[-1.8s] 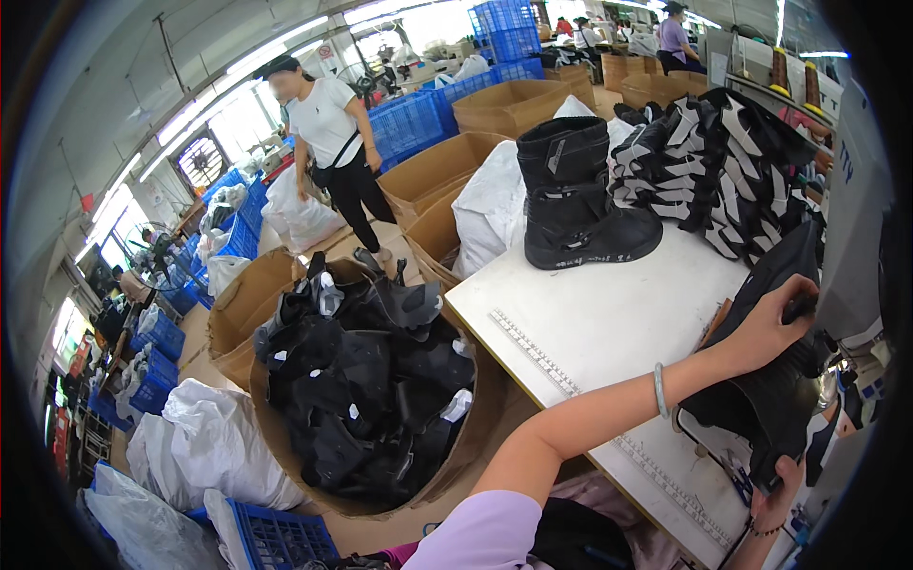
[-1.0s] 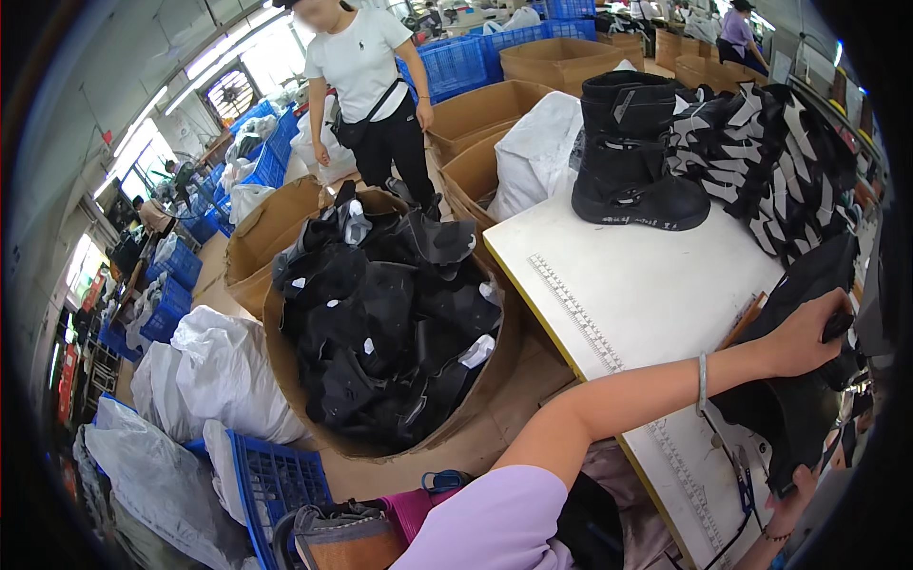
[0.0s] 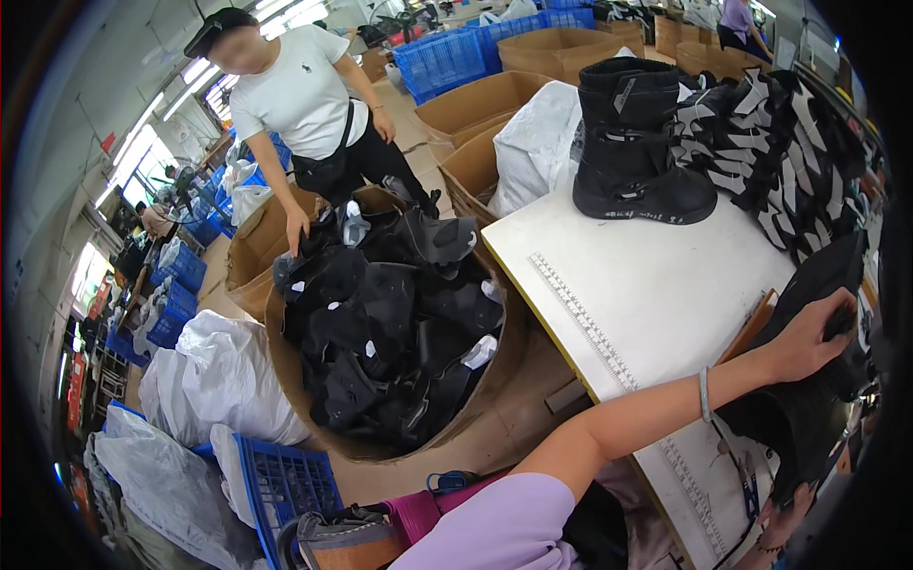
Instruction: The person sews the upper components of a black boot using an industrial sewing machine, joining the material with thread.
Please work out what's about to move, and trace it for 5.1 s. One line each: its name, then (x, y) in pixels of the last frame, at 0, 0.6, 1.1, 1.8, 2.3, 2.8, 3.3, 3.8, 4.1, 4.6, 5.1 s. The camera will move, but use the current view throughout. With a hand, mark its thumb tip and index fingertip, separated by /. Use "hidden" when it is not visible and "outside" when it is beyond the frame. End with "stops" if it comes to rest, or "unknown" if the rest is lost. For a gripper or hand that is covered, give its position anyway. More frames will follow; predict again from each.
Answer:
right hand: (801, 488)/(804, 464) (790, 493)/(788, 476) (790, 491)/(789, 475) (786, 496)/(786, 478) (790, 498)/(790, 480) (787, 496)/(788, 475) (784, 495)/(782, 474) (790, 495)/(782, 477) (792, 490)/(782, 474) (788, 490)/(787, 464) (786, 478)/(781, 457)

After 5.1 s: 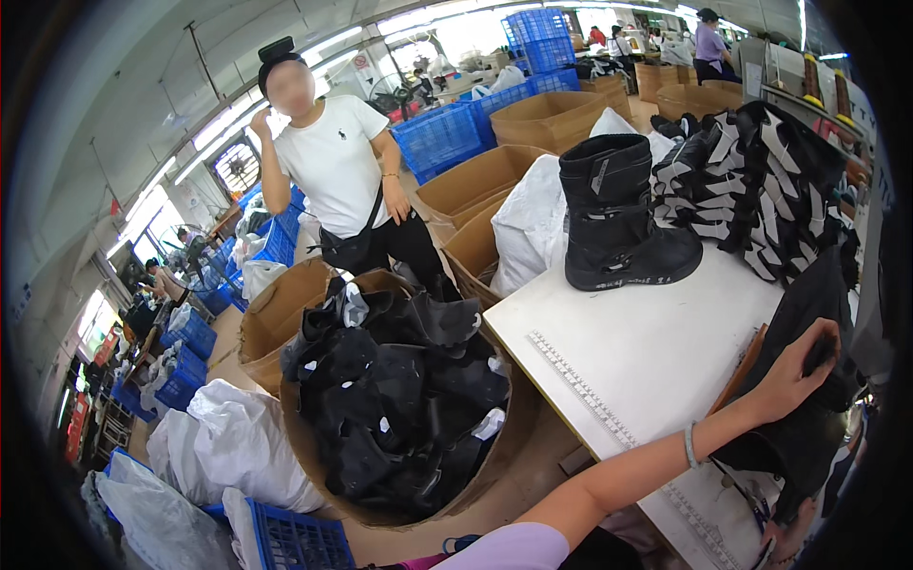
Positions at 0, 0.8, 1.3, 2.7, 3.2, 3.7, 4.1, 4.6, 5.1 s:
right hand: (798, 490)/(793, 473) (808, 495)/(794, 488) (805, 499)/(789, 493) (800, 500)/(786, 491) (799, 501)/(789, 489) (798, 504)/(786, 493) (799, 502)/(784, 495) (802, 496)/(786, 490) (815, 498)/(795, 497)

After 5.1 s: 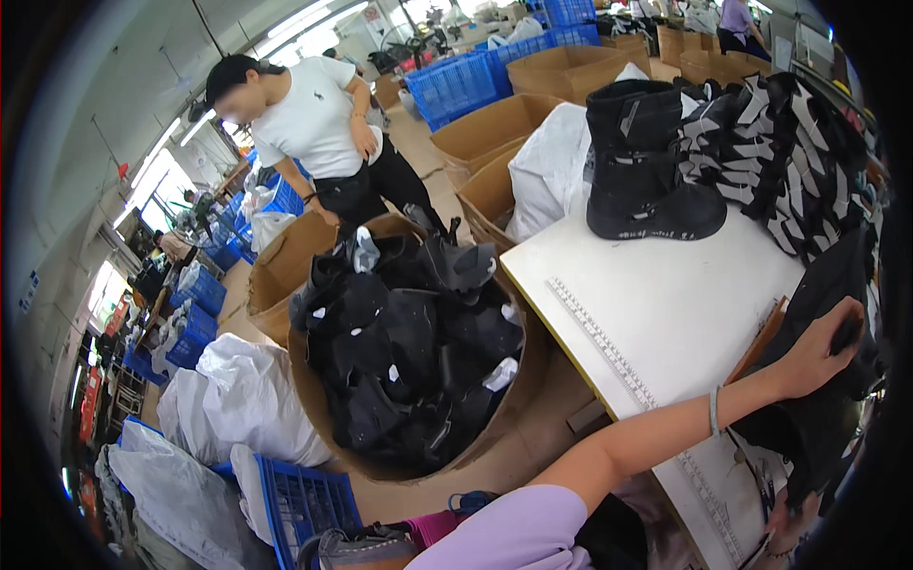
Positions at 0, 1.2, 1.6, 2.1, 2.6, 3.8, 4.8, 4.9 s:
black boot upper: (823, 390) (809, 397) (806, 394) (809, 397) (818, 400) (819, 377) (825, 354) (823, 364)
left hand: (848, 349)/(853, 325) (846, 351)/(855, 323) (846, 355)/(857, 328) (854, 366)/(866, 338) (856, 363)/(865, 342) (833, 325)/(848, 318) (781, 460)/(838, 407) (780, 460)/(836, 415)
right hand: (815, 491)/(796, 486) (832, 477)/(835, 441) (834, 444)/(834, 438) (827, 440)/(822, 437) (830, 441)/(823, 433) (833, 439)/(821, 425) (836, 441)/(823, 423) (835, 448)/(821, 430)

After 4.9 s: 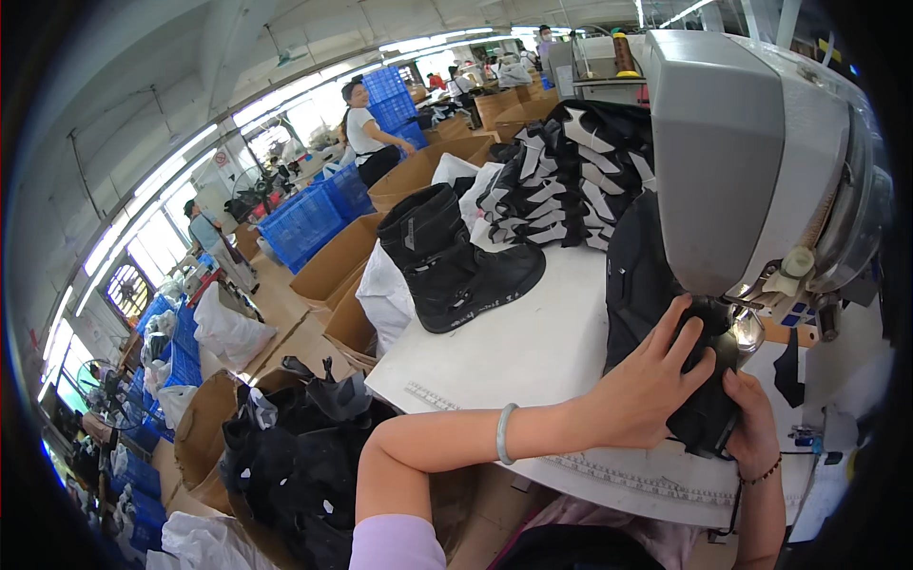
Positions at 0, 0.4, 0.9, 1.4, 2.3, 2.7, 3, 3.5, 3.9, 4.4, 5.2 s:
black boot upper: (663, 325) (679, 370) (683, 371) (689, 367) (686, 380) (684, 362) (684, 364) (685, 369) (683, 377) (680, 361) (656, 341)
left hand: (671, 417)/(703, 352) (656, 403)/(717, 358) (632, 391)/(707, 363) (660, 396)/(708, 362) (668, 394)/(707, 348) (671, 385)/(705, 338) (669, 383)/(701, 348) (667, 374)/(698, 338) (665, 370)/(700, 325) (669, 349)/(688, 315) (697, 364)/(721, 351)
right hand: (732, 370)/(707, 368) (693, 410)/(681, 398) (658, 411)/(656, 387) (721, 379)/(706, 406) (713, 387)/(700, 416) (713, 377)/(694, 395) (713, 380)/(692, 393) (715, 375)/(699, 386) (717, 368)/(700, 381) (744, 292)/(738, 309) (715, 309)/(716, 293)

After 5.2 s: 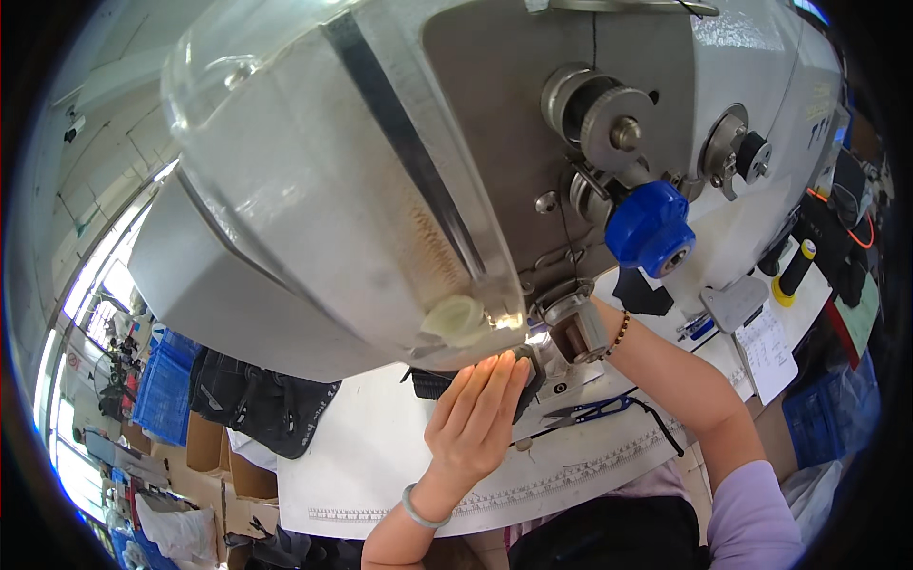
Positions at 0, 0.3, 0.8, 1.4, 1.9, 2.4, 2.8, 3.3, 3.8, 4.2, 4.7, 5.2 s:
black boot upper: (456, 380) (510, 378) (501, 378) (467, 369) (465, 361) (471, 355) (472, 353) (467, 356) (464, 358) (460, 358) stops
left hand: (503, 387)/(518, 365) (492, 392)/(507, 368) (481, 383)/(494, 367) (476, 358)/(497, 366) (469, 359)/(484, 350) (469, 356)/(488, 349) (468, 350)/(484, 352) (471, 352)/(483, 355) (466, 349)/(480, 359) (462, 347)/(478, 354) (416, 328)/(465, 335) (444, 354)/(454, 330)
right hand: (513, 299)/(505, 283) (522, 302)/(526, 293) (535, 293)/(544, 301) (544, 298)/(542, 297) (539, 292)/(529, 295) (539, 293)/(528, 291) (541, 291)/(534, 292) (537, 298)/(522, 289) (542, 295)/(539, 297) (541, 294)/(534, 291) (538, 284)/(535, 291) (516, 298)/(523, 286)

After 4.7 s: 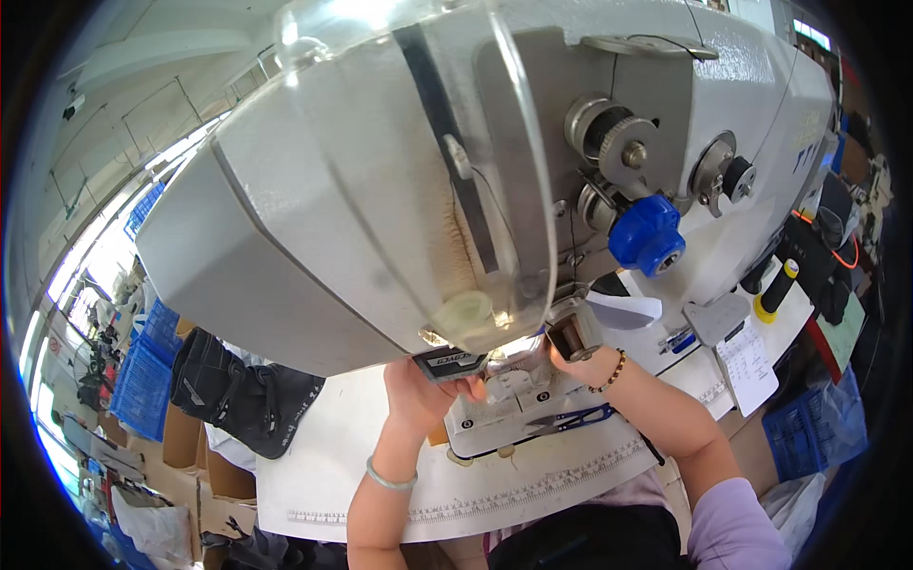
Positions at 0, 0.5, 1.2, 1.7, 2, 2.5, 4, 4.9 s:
black boot upper: (449, 362) (445, 365) (447, 364) (444, 367) (419, 387) (422, 387) (444, 335) (440, 333)
left hand: (407, 330)/(456, 338) (434, 357)/(444, 334) (433, 350)/(444, 330) (431, 352)/(444, 339) (455, 382)/(457, 362) (451, 376)/(462, 364) (461, 357)/(503, 372) (537, 385)/(531, 398)
right hand: (529, 291)/(527, 298) (506, 305)/(514, 294) (516, 294)/(522, 291) (521, 281)/(520, 291) (561, 297)/(551, 306) (550, 316)/(547, 315) (571, 339)/(563, 303) (570, 346)/(563, 304)

